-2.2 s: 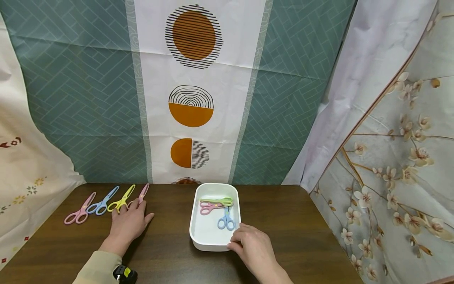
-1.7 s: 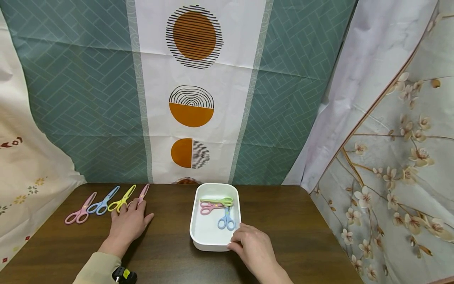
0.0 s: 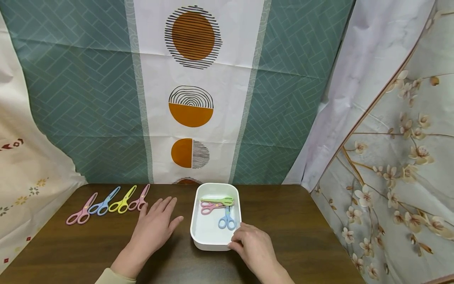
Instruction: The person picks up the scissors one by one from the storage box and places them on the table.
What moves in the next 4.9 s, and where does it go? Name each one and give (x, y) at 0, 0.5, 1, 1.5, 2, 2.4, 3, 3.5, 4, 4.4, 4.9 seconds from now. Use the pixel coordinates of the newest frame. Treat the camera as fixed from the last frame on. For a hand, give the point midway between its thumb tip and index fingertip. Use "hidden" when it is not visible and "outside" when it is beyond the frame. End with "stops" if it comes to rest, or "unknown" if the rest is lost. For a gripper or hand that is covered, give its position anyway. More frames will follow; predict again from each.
left hand: (175, 209) (190, 213) (203, 219) (211, 222) (217, 222) (220, 224) (222, 228) stops

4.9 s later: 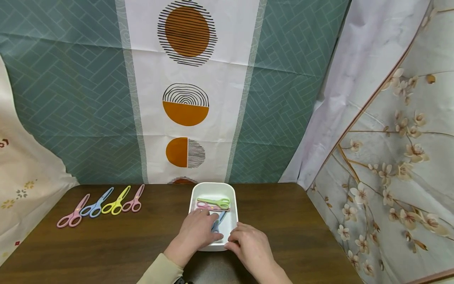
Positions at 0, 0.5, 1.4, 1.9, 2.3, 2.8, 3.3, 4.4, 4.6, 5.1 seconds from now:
blue scissors: (218, 222) (218, 223) (219, 223) (219, 220) (219, 220) (215, 220) (211, 220) (197, 214) (196, 213) (187, 211)
left hand: (216, 229) (215, 231) (213, 230) (213, 230) (213, 229) (210, 227) (208, 226) (195, 226) (193, 225) (185, 223)

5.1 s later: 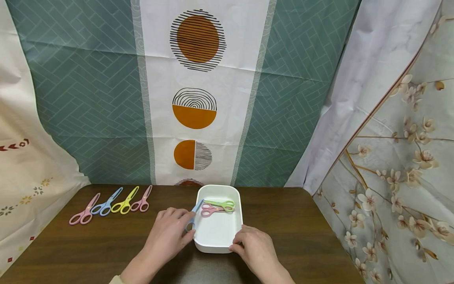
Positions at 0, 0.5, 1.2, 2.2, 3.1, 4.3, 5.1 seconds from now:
blue scissors: (194, 212) (186, 211) (177, 214) (170, 217) (170, 219) (170, 217) (167, 210)
left hand: (192, 223) (186, 221) (177, 222) (171, 229) (173, 240) (175, 238) (173, 228)

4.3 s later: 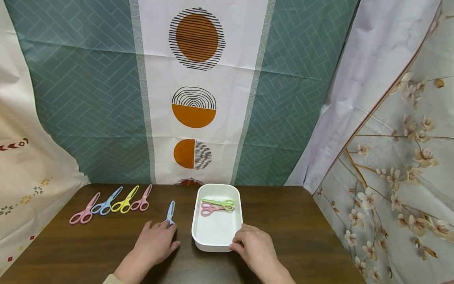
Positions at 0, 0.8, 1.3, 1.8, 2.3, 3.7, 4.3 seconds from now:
blue scissors: (170, 216) (166, 209) (165, 204) (163, 201) (162, 199) (158, 197) (159, 197)
left hand: (175, 237) (173, 228) (171, 222) (170, 218) (168, 216) (165, 213) (165, 210)

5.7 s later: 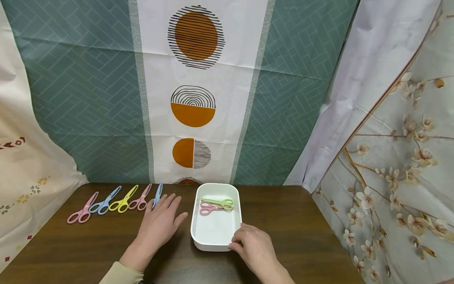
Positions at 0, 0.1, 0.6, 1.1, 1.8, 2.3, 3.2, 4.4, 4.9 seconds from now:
pink scissors: (212, 208) (212, 208) (212, 208) (212, 208) (212, 208) (212, 208) (217, 210) (217, 214) (218, 216)
left hand: (180, 206) (182, 206) (196, 213) (205, 218) (211, 216) (213, 216) (212, 221) (208, 222) (208, 224)

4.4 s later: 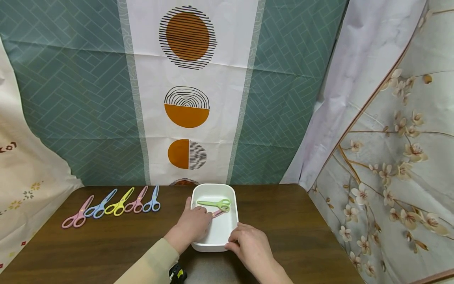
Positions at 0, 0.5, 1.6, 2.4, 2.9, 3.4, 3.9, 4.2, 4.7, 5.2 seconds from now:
pink scissors: (214, 215) (214, 216) (215, 217) (215, 220) (213, 220) (210, 219) (205, 217) (201, 218) (194, 219) (187, 216)
left hand: (205, 223) (205, 224) (211, 222) (206, 229) (204, 231) (203, 230) (199, 231) (196, 231) (190, 233) (184, 232)

